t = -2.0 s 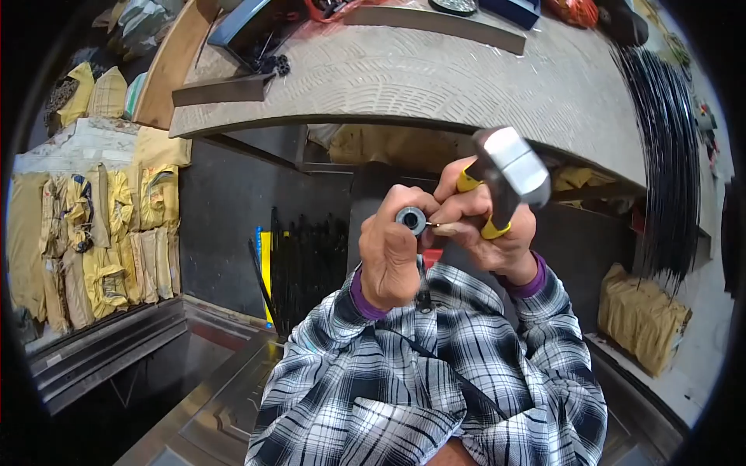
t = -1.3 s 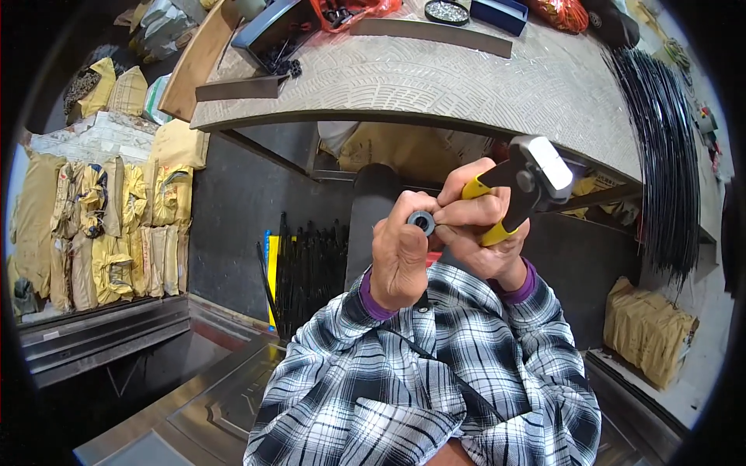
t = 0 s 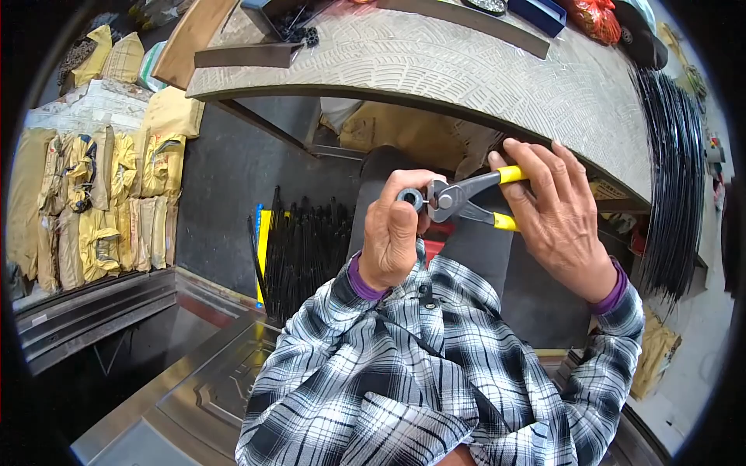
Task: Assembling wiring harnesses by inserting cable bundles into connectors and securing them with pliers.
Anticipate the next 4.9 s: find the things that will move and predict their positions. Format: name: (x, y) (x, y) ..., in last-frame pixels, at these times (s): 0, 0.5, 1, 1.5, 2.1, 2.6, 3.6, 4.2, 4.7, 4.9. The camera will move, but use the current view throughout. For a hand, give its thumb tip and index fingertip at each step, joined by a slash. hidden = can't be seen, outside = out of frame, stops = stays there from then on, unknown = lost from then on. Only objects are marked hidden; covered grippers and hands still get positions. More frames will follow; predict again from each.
yellow-handled end-cutting pliers: (476, 198) (462, 207) (454, 202) (466, 208) (481, 221) (535, 74) (539, 81) stops
black rib assembly with round hub: (409, 200) (400, 204) (389, 204) (406, 204) (415, 207) (198, 266) hidden hidden hidden hidden
bundle of thin black ribs: hidden hidden hidden hidden hidden hidden hidden (673, 170) (710, 173) hidden
left hand: (400, 207)/(436, 185) (393, 215)/(425, 176) (378, 212)/(418, 176) (398, 211)/(434, 185) (411, 217)/(437, 193) (135, 327)/(120, 254) (425, 213)/(422, 198) (423, 212)/(420, 207) (426, 211)/(423, 207) (415, 209)/(413, 205)
right hand: (525, 200)/(505, 162) (509, 222)/(496, 197) (507, 209)/(485, 175) (517, 219)/(496, 197) (517, 249)/(498, 234) (550, 107)/(554, 81) (654, 169)/(655, 169) (675, 173)/(675, 172) (707, 159)/(706, 159) unknown

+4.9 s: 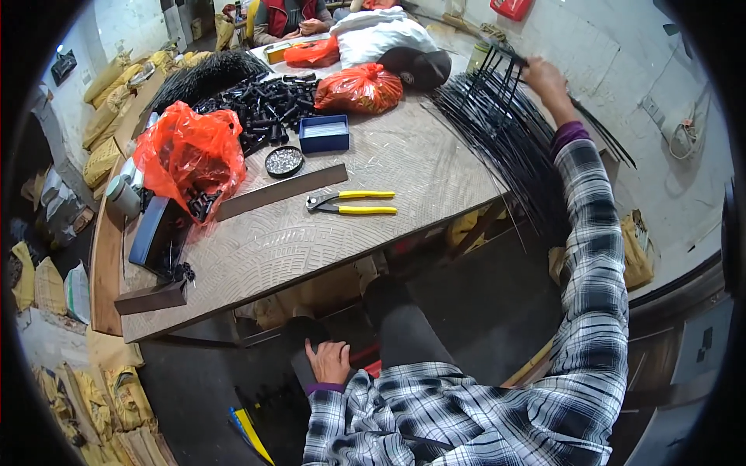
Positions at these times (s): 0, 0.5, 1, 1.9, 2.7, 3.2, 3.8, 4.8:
bundle of thin black ribs: (539, 72) (472, 53) (342, 58) (398, 105) (313, 150) (317, 187) (336, 224) (282, 275)
left hand: (334, 354)/(330, 352) (340, 348)/(337, 346) (427, 172)/(428, 168) (275, 175)/(280, 180) (308, 146)/(331, 145) (323, 180)/(328, 159) (292, 222)/(276, 191) (277, 303)/(266, 241)
right hand: (503, 66)/(504, 62) (475, 53)/(475, 55) (396, 84)/(393, 74) (405, 141)/(394, 149) (345, 212)/(334, 210) (342, 220)/(329, 224) (360, 251)/(343, 257) (309, 322)/(300, 325)

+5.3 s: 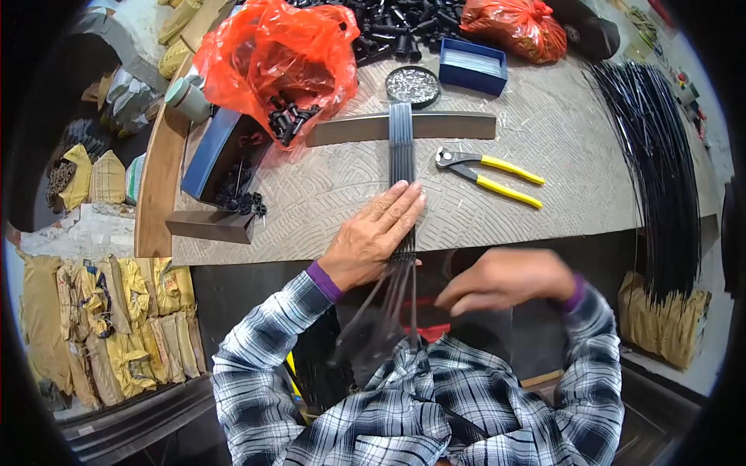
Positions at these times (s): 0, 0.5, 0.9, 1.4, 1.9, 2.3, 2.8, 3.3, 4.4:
bundle of thin black ribs: (403, 233) (410, 232) (406, 234) (405, 237) (401, 239) (404, 238) (407, 242) (406, 256) (408, 254)
left hand: (415, 250)/(426, 197) (404, 242)/(426, 198) (392, 228)/(425, 190) (390, 229)/(419, 192) (385, 230)/(419, 194) (389, 235)/(419, 192) (391, 237)/(423, 190) (427, 284)/(424, 208) (429, 282)/(422, 209)
right hand: (462, 296)/(452, 286) (482, 63)/(484, 60) (441, 102)/(433, 98) (451, 104)/(433, 99) (435, 99)/(422, 95) (440, 98)/(432, 88) (438, 92)/(429, 81) (489, 62)/(489, 58) (456, 106)/(444, 103)

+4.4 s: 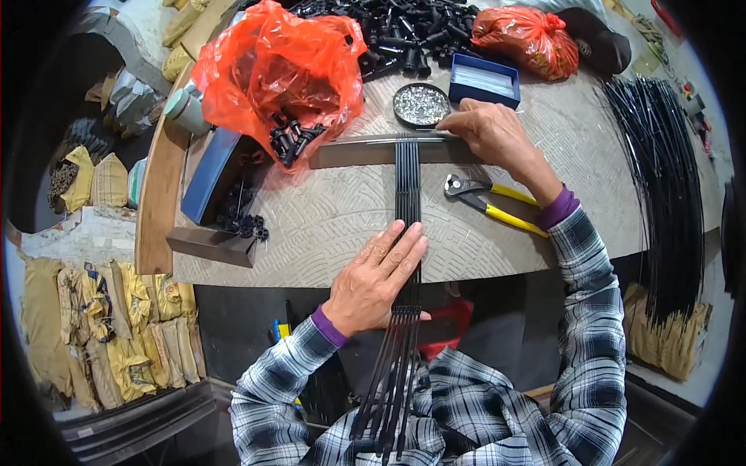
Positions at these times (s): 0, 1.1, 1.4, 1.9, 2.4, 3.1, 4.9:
bundle of thin black ribs: (408, 285) (407, 288) (407, 288) (405, 291) (412, 287) (403, 247) (420, 353)
left hand: (429, 312)/(422, 240) (427, 314)/(422, 240) (428, 313)/(422, 241) (427, 312)/(422, 242) (432, 311)/(428, 238) (424, 285)/(419, 229) (456, 362)/(486, 331)
right hand: (459, 128)/(446, 125) (454, 132)/(439, 128) (441, 128)/(431, 126) (433, 128)/(429, 126) (440, 126)/(445, 122) (463, 78)/(463, 73) (516, 353)/(508, 381)

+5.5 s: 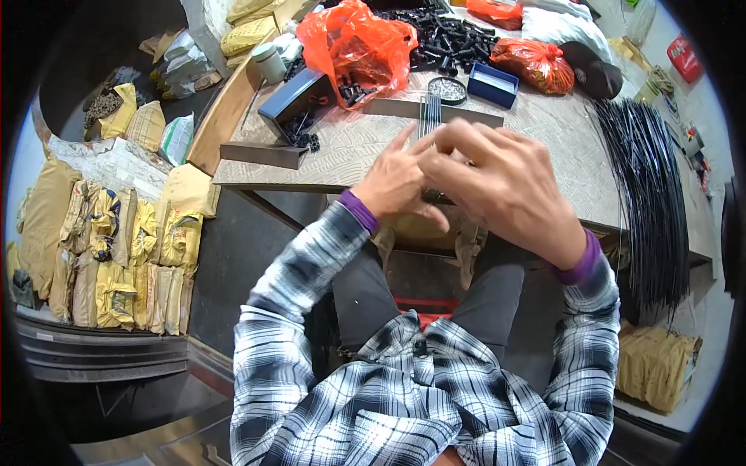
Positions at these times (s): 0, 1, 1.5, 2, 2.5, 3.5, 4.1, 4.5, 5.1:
bundle of thin black ribs: (430, 146) (432, 222) (440, 256) (414, 340) (418, 310) (415, 317) (424, 320) (431, 333) (433, 333)
thin silver wire pin: hidden hidden (441, 246) (414, 238) (417, 224) (416, 231) (420, 232) (426, 247) (430, 249)
thin silver wire pin: hidden hidden hidden hidden hidden hidden (448, 224) (450, 242) (453, 241)
left hand: (447, 229)/(464, 160) (433, 269)/(428, 265) (427, 276)/(428, 265) (436, 256)/(451, 249) (425, 231)/(436, 229) (425, 231)/(428, 229) (433, 232)/(437, 227) (443, 248)/(447, 240) (447, 250)/(452, 242)
right hand: (446, 181)/(433, 159) (421, 330)/(412, 322) (425, 307)/(419, 298) (445, 275)/(409, 284) (511, 99)/(504, 89) (493, 84)/(493, 84) (466, 229)/(457, 216) (478, 252)/(464, 234) (480, 249)/(468, 234)

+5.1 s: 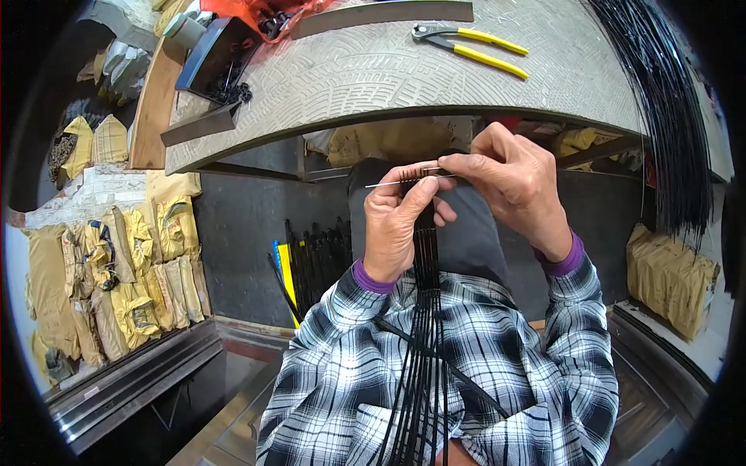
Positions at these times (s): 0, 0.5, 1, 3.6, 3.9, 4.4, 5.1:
bundle of thin black ribs: (428, 291) (426, 295) (425, 291) (398, 253) (403, 266) (421, 274) (420, 272)
thin silver wire pin: (406, 182) (415, 184) (419, 182) (374, 149) (373, 158) (398, 161) (397, 158)
thin silver wire pin: (434, 168) (443, 170) (442, 167) (372, 140) (370, 149) (395, 151) (395, 148)
black plastic tubular connector: hidden hidden hidden outside (472, 86) (486, 144) (494, 157)
left hand: (428, 180)/(435, 166) (435, 182)/(444, 163) (426, 179)/(441, 155) (386, 158)/(399, 160) (388, 164)/(401, 167) (412, 169)/(423, 171) (412, 169)/(422, 172)
right hand: (474, 173)/(452, 155) (468, 173)/(461, 161) (471, 172)/(460, 159) outside (472, 65)/(469, 54) (475, 129)/(467, 120) (502, 122)/(492, 117)

